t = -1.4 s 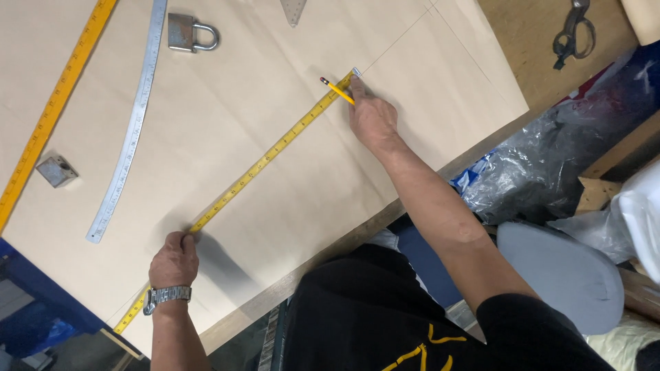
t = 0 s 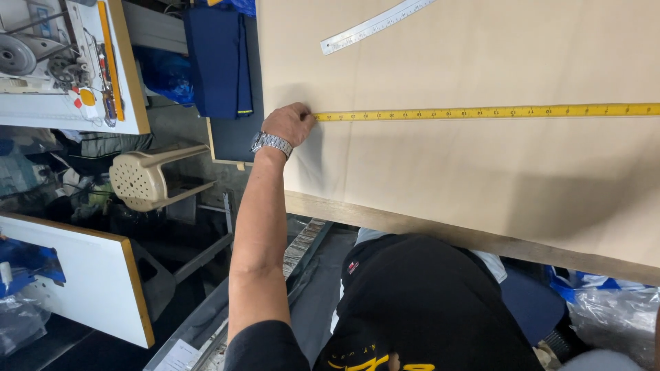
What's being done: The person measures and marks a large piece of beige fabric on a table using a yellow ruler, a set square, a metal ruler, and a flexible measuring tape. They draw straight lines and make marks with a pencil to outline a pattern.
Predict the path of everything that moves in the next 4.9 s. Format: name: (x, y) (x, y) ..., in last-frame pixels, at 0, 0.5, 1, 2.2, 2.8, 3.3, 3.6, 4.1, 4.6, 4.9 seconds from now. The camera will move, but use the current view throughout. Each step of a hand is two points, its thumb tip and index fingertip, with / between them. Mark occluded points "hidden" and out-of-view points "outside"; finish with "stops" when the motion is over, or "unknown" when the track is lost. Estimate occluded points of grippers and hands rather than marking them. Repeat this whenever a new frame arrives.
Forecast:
yellow flexible measuring tape: (474, 112) (479, 110) (475, 115) (458, 114) (454, 114) (456, 113) (451, 113) (491, 108) (468, 108) (499, 146)
yellow pencil: hidden hidden outside (515, 163) (542, 163) (543, 162) (545, 155) (549, 151) (522, 224) (445, 217)
left hand: (313, 119)/(311, 113) (315, 114)/(310, 111) (310, 119)/(306, 119) (308, 118)/(303, 119) (308, 118)/(303, 118) (309, 117)/(304, 119) (311, 118)/(305, 119) (309, 119)/(306, 114) (314, 123)/(309, 119) (429, 216)/(423, 219)

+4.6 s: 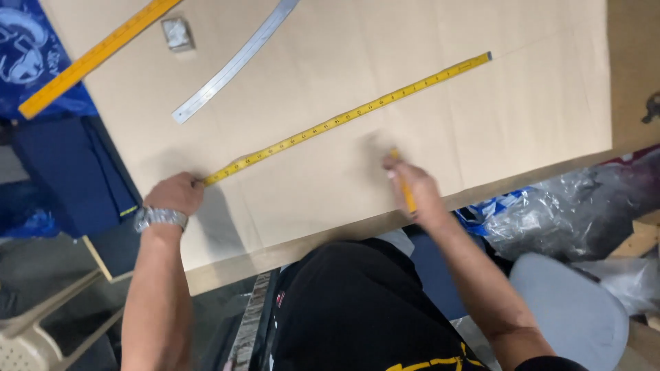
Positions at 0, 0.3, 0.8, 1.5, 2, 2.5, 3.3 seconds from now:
yellow flexible measuring tape: (335, 122) (363, 138) (285, 194) (324, 173) (205, 2) (241, 30) (241, 30)
yellow pencil: (404, 185) (339, 204) (375, 216) (450, 100) (540, 131) (538, 134) (484, 138)
clear triangular set square: hidden hidden hidden outside outside outside (427, 111)
left hand: (204, 186)/(199, 185) (328, 210)/(327, 216) (205, 203)/(248, 154) (248, 185)/(255, 170) outside (477, 6)/outside (300, 128)/(281, 107)
right hand: (388, 170)/(381, 164) (321, 236)/(302, 164) (320, 193)/(307, 195) (453, 84)/(454, 73) (531, 124)/(546, 104) (529, 122)/(539, 106) (475, 138)/(481, 117)

